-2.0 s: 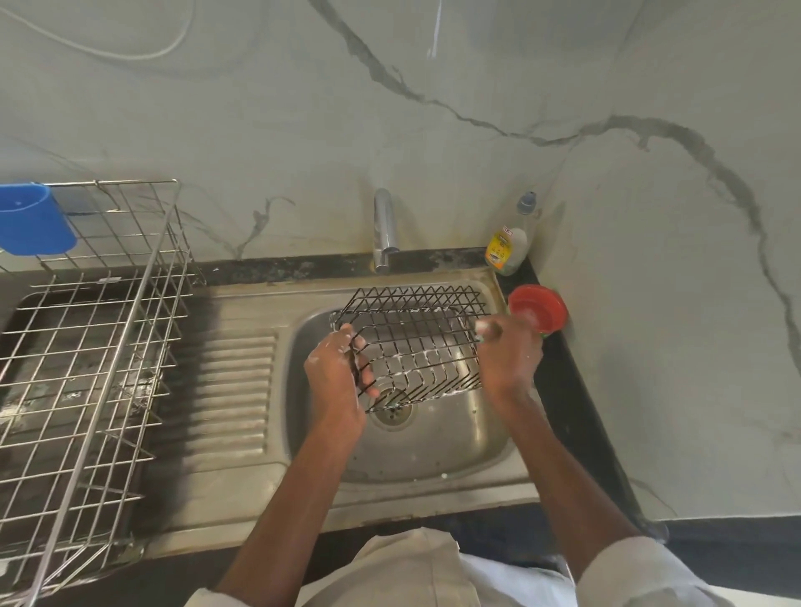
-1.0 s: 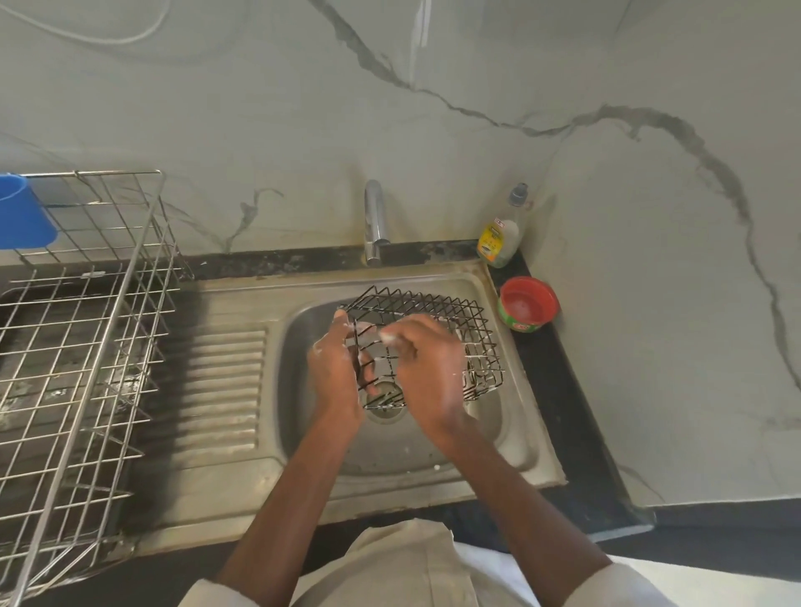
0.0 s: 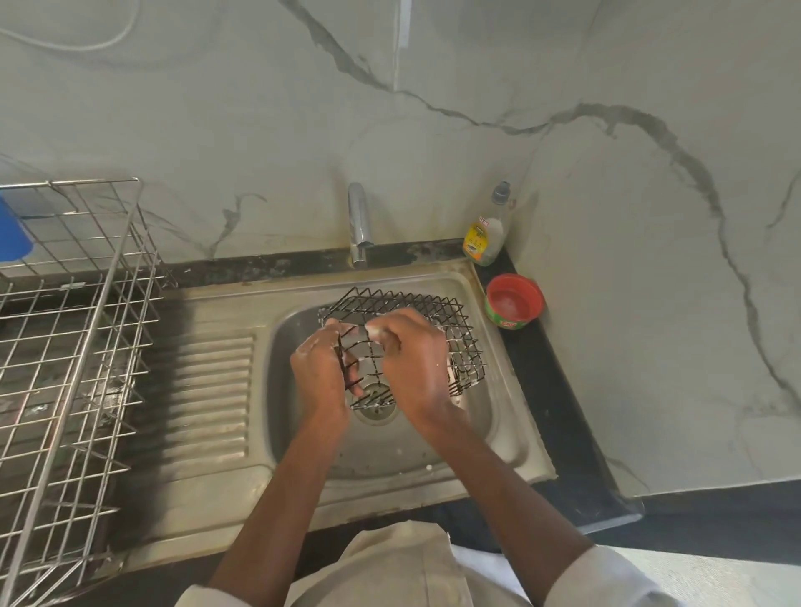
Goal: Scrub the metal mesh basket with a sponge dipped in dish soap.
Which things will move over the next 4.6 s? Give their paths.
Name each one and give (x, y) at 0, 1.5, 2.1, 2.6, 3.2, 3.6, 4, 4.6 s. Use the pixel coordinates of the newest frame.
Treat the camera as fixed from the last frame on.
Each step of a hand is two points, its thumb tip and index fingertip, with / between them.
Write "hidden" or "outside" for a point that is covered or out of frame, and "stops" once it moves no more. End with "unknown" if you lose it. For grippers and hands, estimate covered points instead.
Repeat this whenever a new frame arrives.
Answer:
black wire mesh basket: (404, 345) (405, 350) (422, 341) (402, 343) (397, 352) (412, 356) (420, 371) (397, 387)
small soapy green sponge: (376, 332) (488, 340) (361, 313) (457, 316) (468, 316) (389, 301) (468, 317) (399, 329)
left hand: (343, 330)/(360, 332) (337, 325)/(350, 325) (338, 308)/(365, 323) (335, 307)/(366, 322) (329, 328)/(341, 331) (358, 332)/(374, 334) (353, 343)/(366, 357) (359, 346)/(346, 405)
right hand: (391, 336)/(373, 329) (503, 344)/(489, 331) (383, 313)/(364, 303) (465, 328)/(451, 318) (487, 320)/(470, 309) (408, 307)/(389, 295) (477, 321)/(464, 312) (405, 324)/(398, 314)

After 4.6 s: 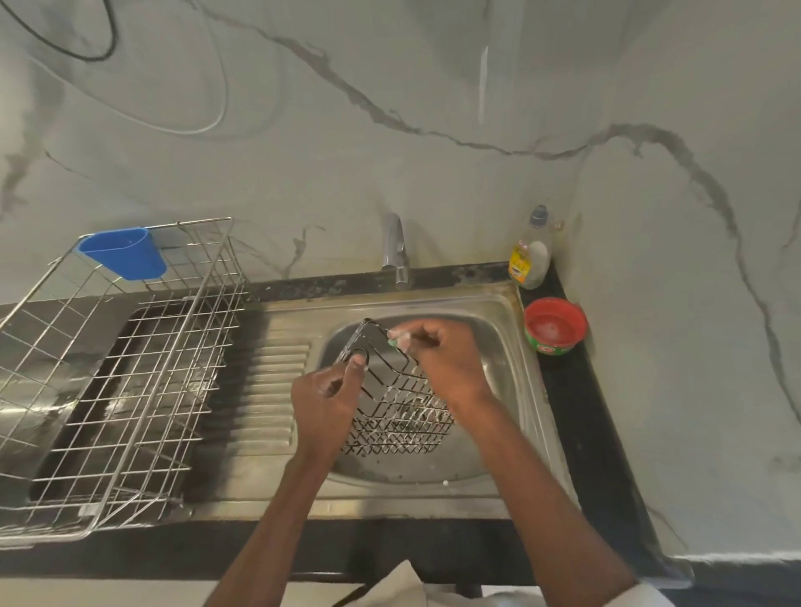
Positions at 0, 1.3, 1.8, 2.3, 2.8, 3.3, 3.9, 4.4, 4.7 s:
black wire mesh basket: (392, 393) (387, 377) (403, 370) (415, 365) (400, 365) (378, 358) (395, 362) (397, 375) (398, 387)
small soapy green sponge: (398, 342) (369, 392) (341, 390) (318, 386) (339, 445) (382, 422) (451, 388) (482, 379) (480, 349)
left hand: (360, 354)/(346, 403) (337, 368)/(347, 374) (314, 364)/(335, 359) (310, 349)/(338, 347) (303, 348)/(327, 341) (321, 342)/(325, 331) (333, 324)/(337, 317) (341, 323)/(342, 315) (361, 331)/(359, 320)
right hand: (406, 338)/(396, 328) (374, 391)/(365, 376) (342, 393)/(344, 384) (325, 400)/(320, 390) (340, 439)/(335, 436) (410, 431)/(385, 417) (461, 401)/(439, 389) (504, 395)/(483, 381) (496, 366)/(483, 360)

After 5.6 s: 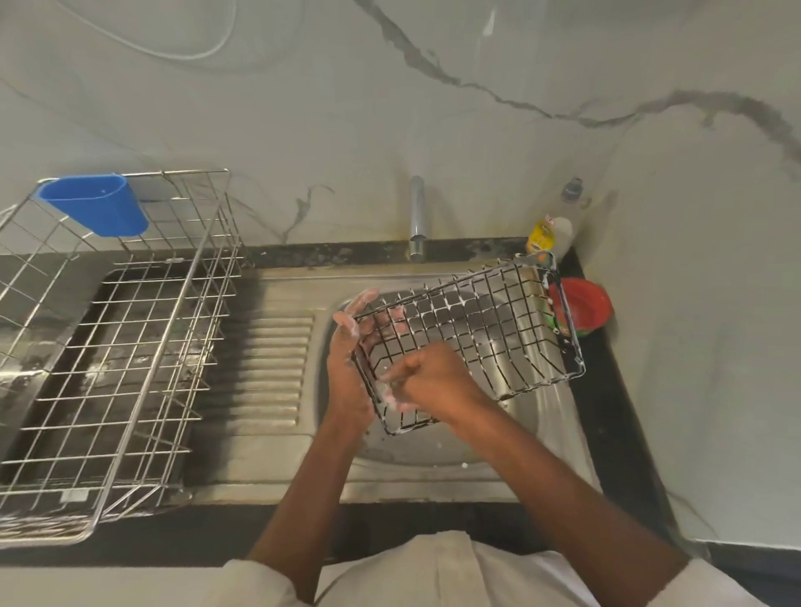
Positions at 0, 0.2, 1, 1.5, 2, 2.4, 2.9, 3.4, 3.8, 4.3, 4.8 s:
black wire mesh basket: (467, 342) (477, 342) (470, 329) (475, 332) (482, 336) (483, 333) (490, 336) (494, 346) (476, 341) (494, 356) (487, 365)
small soapy green sponge: (389, 390) (395, 372) (400, 375) (396, 370) (388, 354) (366, 361) (382, 336) (394, 339) (392, 325) (406, 331) (416, 335)
left hand: (347, 305)/(376, 300) (345, 314)/(381, 305) (340, 316)/(382, 316) (352, 313)/(391, 317) (355, 314)/(404, 321) (349, 320)/(396, 324) (354, 315)/(405, 330) (377, 319)/(407, 325) (378, 315)/(408, 329) (395, 314)/(418, 331) (387, 315)/(400, 325)
right hand: (396, 390)/(387, 379) (397, 378)/(394, 372) (404, 383)/(401, 372) (398, 365)/(396, 364) (395, 358)/(393, 347) (377, 366)/(367, 360) (386, 346)/(378, 338) (399, 341)/(397, 331) (384, 338)/(386, 334) (402, 335)/(403, 332) (416, 335)/(415, 336)

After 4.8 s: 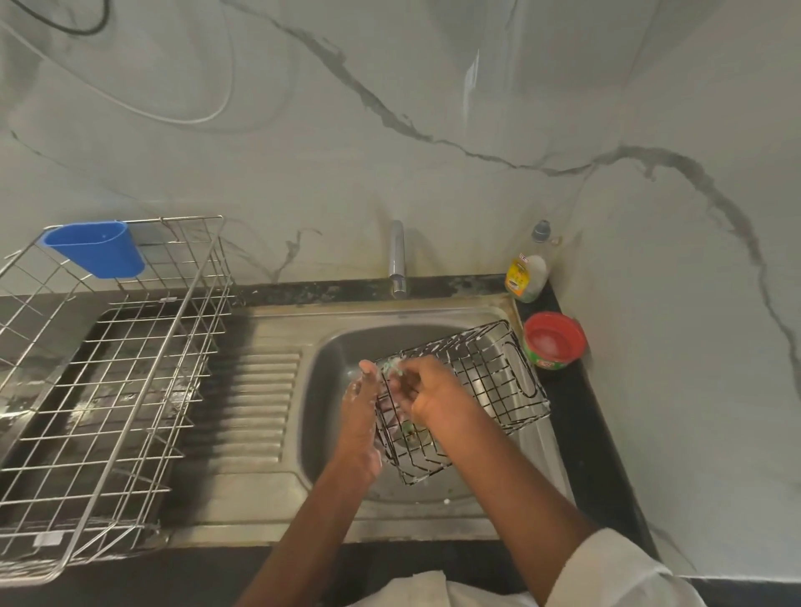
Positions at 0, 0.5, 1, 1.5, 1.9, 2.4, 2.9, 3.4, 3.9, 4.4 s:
black wire mesh basket: (461, 398) (455, 389) (467, 394) (451, 402) (445, 397) (426, 393) (417, 391) (420, 390) (425, 392) (424, 398)
small soapy green sponge: (394, 369) (429, 344) (445, 358) (462, 346) (485, 340) (485, 351) (472, 344) (462, 347) (471, 401) (471, 407)
left hand: (362, 350)/(379, 360) (367, 346)/(374, 360) (379, 349)/(385, 362) (373, 353)/(381, 363) (376, 348)/(384, 357) (368, 329)/(357, 338) (373, 323)/(355, 325) (378, 322)/(357, 328) (394, 329)/(366, 320) (391, 340)/(366, 325)
right hand: (394, 369)/(394, 370) (430, 355)/(432, 353) (444, 357)/(446, 357) (463, 341)/(467, 341) (494, 334)/(502, 324) (491, 347)/(488, 350) (482, 358)/(476, 356) (482, 357)/(473, 354) (494, 398)/(479, 400) (490, 400)/(472, 405)

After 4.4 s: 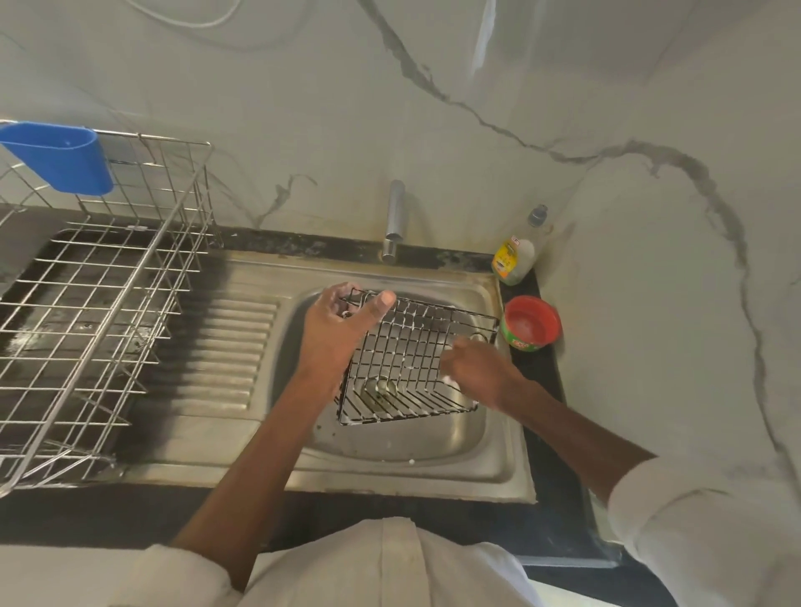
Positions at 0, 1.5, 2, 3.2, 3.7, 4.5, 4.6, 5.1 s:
black wire mesh basket: (413, 357) (445, 353) (446, 354) (442, 347) (438, 346) (442, 349) (451, 346) (439, 350)
small soapy green sponge: (448, 375) (392, 350) (411, 334) (437, 335) (460, 342) (451, 312) (406, 313) (427, 318)
left hand: (393, 293)/(360, 279) (379, 307)/(373, 300) (384, 307)/(380, 298) (377, 293)/(372, 298) (377, 295)/(373, 294) (375, 300)/(374, 309) (373, 295)/(373, 306) (359, 300)/(363, 306)
right hand: (467, 371)/(449, 374) (397, 343)/(388, 342) (416, 334)/(410, 329) (443, 338)/(440, 331) (469, 346)/(469, 347) (449, 317)/(440, 308) (412, 318)/(403, 311) (436, 325)/(432, 316)

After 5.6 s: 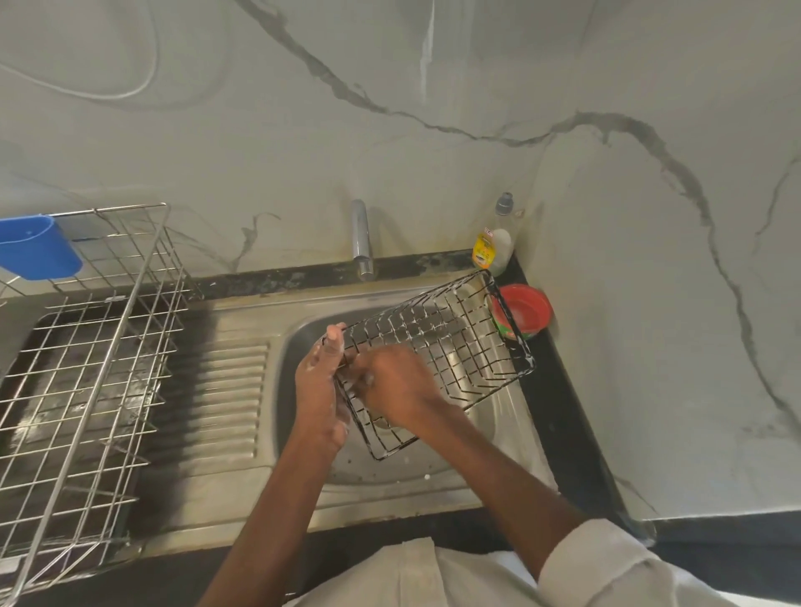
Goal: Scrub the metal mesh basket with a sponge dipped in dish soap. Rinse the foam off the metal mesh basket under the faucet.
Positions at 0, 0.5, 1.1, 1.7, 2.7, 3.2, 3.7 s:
black wire mesh basket: (432, 360) (429, 363) (411, 370) (400, 371) (427, 383) (435, 354) (415, 338)
small soapy green sponge: (349, 369) (396, 359) (431, 356) (445, 339) (398, 371) (530, 292) (512, 303)
left hand: (346, 326)/(354, 336) (345, 331)/(348, 331) (328, 342)/(328, 337) (313, 349)/(315, 344) (347, 346)/(355, 347) (371, 320)/(373, 333) (369, 299)/(355, 305)
right hand: (362, 383)/(353, 380) (397, 372)/(388, 372) (432, 370)/(432, 363) (459, 362)/(451, 349) (391, 389)/(394, 360) (535, 295)/(528, 296) (515, 287)/(509, 269)

